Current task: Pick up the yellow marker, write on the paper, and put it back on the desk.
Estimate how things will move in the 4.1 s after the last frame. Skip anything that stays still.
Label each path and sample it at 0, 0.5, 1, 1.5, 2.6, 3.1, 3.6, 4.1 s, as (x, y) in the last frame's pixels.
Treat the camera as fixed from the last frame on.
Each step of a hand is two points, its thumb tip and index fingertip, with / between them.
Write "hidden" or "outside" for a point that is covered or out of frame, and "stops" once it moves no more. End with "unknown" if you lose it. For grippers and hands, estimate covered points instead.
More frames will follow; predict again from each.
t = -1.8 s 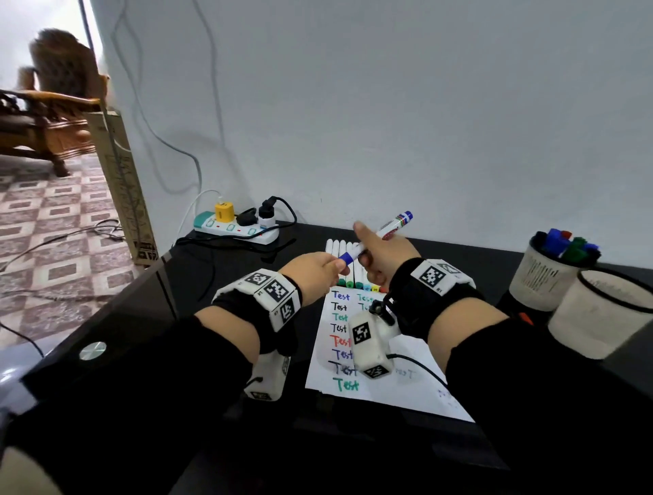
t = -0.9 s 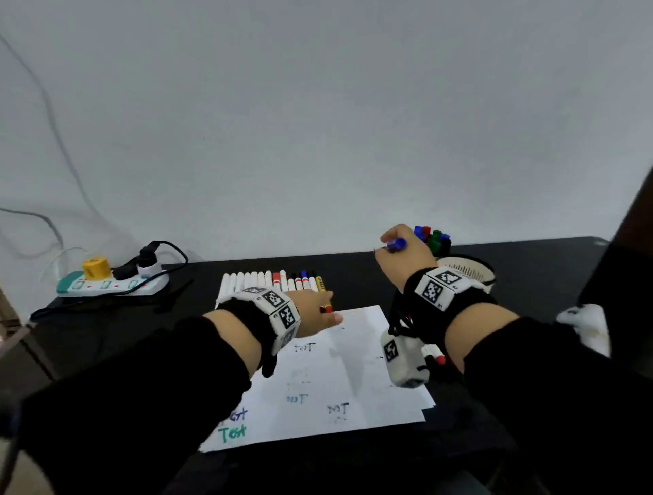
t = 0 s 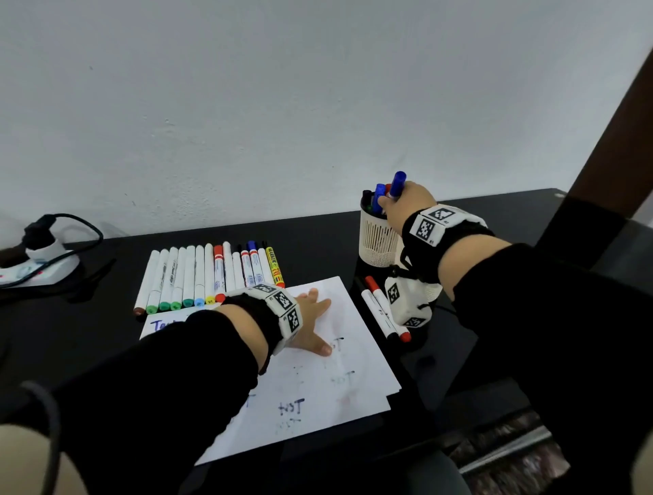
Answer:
blue marker with white barrel: (397, 187) (384, 193) (382, 192) hidden hidden hidden hidden hidden
yellow marker: (274, 265) (274, 265) (274, 265) (274, 265) (271, 263) (282, 249) (285, 247) (227, 257)
black cap of the yellow marker: (267, 244) (267, 244) (267, 244) (267, 244) (259, 244) (268, 235) (241, 242) (172, 285)
left hand: (329, 350)/(327, 293) (330, 351)/(328, 294) (330, 351)/(328, 295) (295, 362)/(298, 300) (244, 380)/(256, 312) (243, 380)/(253, 312) (243, 313)/(220, 245) (180, 293)/(182, 287)
right hand: (382, 193)/(389, 198) (381, 192)/(389, 188) (384, 202)/(388, 199) (342, 210)/(346, 212) (278, 281)/(286, 277) (288, 263)/(301, 268) (315, 244)/(315, 260) (268, 228)/(261, 256)

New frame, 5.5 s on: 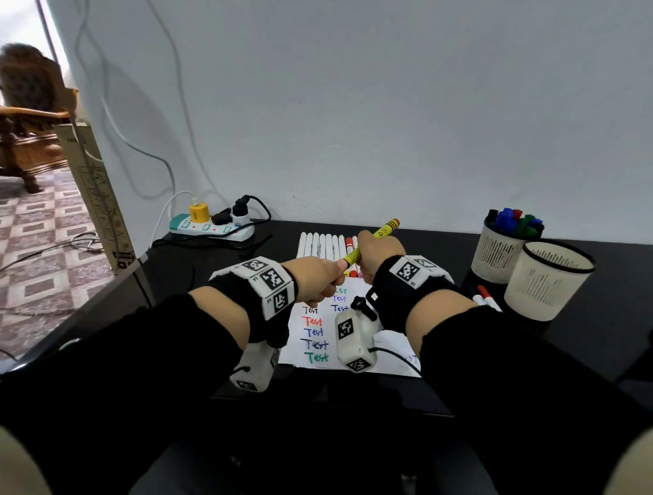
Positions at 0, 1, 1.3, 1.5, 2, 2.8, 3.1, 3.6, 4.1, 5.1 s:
yellow marker: (369, 243) (385, 251) (386, 276) (380, 285) (372, 291) (372, 292) (373, 290) (374, 291) (376, 290) (382, 290)
black cap of the yellow marker: hidden (307, 264) (300, 272) (303, 278) stops
left hand: (343, 259)/(338, 283) (312, 264)/(304, 273) (310, 273)/(302, 278) (313, 276)/(303, 274) (314, 281)/(303, 283) (312, 282)/(300, 288) stops
right hand: (358, 235)/(359, 252) (362, 245)/(370, 262) (361, 272)/(362, 283) (355, 281)/(362, 297) (348, 288)/(360, 304) (353, 296)/(364, 299) (344, 279)/(355, 296) (347, 292)/(366, 299) (351, 297)/(367, 297) (357, 298)/(371, 299)

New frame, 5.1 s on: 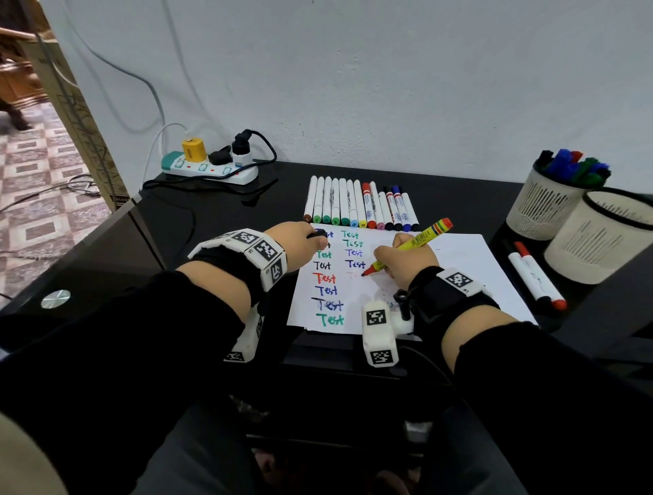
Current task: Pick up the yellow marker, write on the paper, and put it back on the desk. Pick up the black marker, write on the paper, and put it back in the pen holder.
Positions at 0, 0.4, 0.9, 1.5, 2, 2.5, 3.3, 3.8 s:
yellow marker: (409, 245) (410, 245) (423, 214) (380, 194) (361, 181) (374, 180) (394, 204) (509, 247)
black cap of the yellow marker: (317, 234) (317, 234) (330, 232) (336, 227) (326, 218) (333, 214) (355, 198) (481, 219)
left hand: (326, 235)/(310, 243) (326, 235)/(311, 243) (337, 235)/(337, 235) (342, 234)/(342, 234) (328, 223)/(327, 234) (336, 216)/(339, 230) (357, 201)/(354, 185) (410, 276)/(385, 239)
right hand: (376, 253)/(394, 254) (380, 251)/(397, 253) (381, 213)/(399, 223) (340, 191)/(367, 206) (344, 190)/(349, 195) (348, 185)/(356, 200) (414, 213)/(413, 214) (495, 255)/(513, 266)

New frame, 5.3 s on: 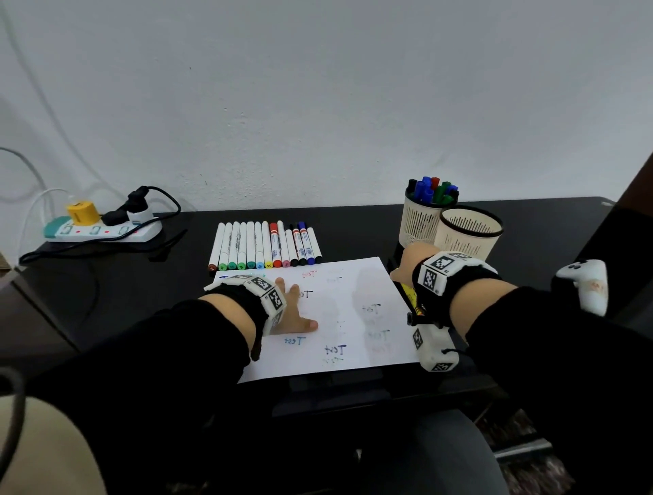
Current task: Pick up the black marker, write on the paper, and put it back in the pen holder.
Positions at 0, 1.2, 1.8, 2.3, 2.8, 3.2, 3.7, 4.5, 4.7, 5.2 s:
black marker with white barrel: (314, 242) (315, 240) (322, 236) (325, 231) (319, 220) (311, 205) (292, 201) (266, 205) (261, 207) (295, 219)
black cap of the black marker: (309, 223) (306, 222) (311, 220) (295, 233) (277, 243) (267, 237) (256, 241) (238, 247) (231, 250) (214, 257)
left hand: (314, 324)/(291, 284) (290, 323)/(273, 280) (290, 323)/(274, 280) (297, 309)/(275, 258) (291, 242)/(286, 246) (286, 233)/(270, 258) (263, 223)/(263, 259) (240, 231)/(244, 263) (231, 227)/(234, 260) (215, 231)/(223, 255)
right hand: (395, 272)/(410, 276) (316, 255)/(320, 250) (321, 253)/(327, 251) (340, 222)/(344, 231) (354, 186)/(338, 203) (289, 195)/(301, 222) (280, 200)/(282, 219) (258, 202)/(259, 222) (259, 197)/(260, 213) (273, 209)/(281, 231)

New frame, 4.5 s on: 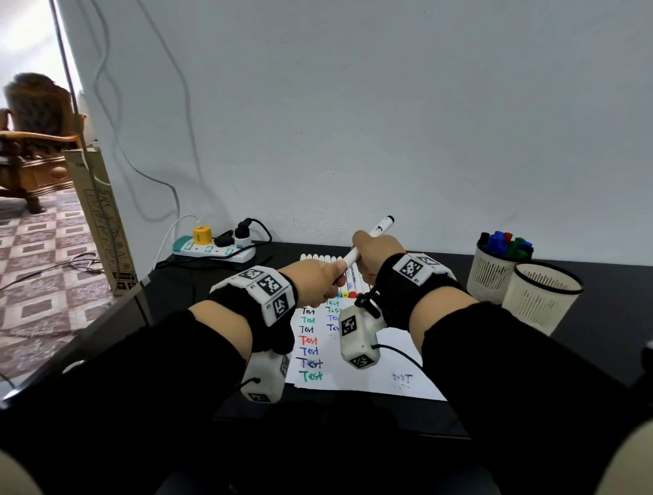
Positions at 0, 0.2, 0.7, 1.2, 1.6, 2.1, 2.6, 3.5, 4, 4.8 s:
black marker with white barrel: (364, 243) (361, 244) (382, 256) (386, 298) (370, 309) (363, 311) (367, 312) (372, 311) (379, 305) (376, 310)
black cap of the black marker: (340, 274) (335, 276) (315, 280) (299, 283) (305, 291) stops
left hand: (342, 261)/(344, 287) (337, 257)/(340, 283) (320, 259)/(322, 279) (309, 277)/(301, 297) (314, 287)/(305, 302) (310, 287)/(304, 305) stops
right hand: (356, 240)/(356, 256) (357, 236)/(357, 249) (364, 247)/(369, 266) (358, 292)/(360, 305) (345, 307)/(359, 316) (330, 309)/(348, 320) (341, 314)/(357, 319) (350, 320)/(365, 318) (349, 308)/(367, 314) (354, 319)/(369, 319)

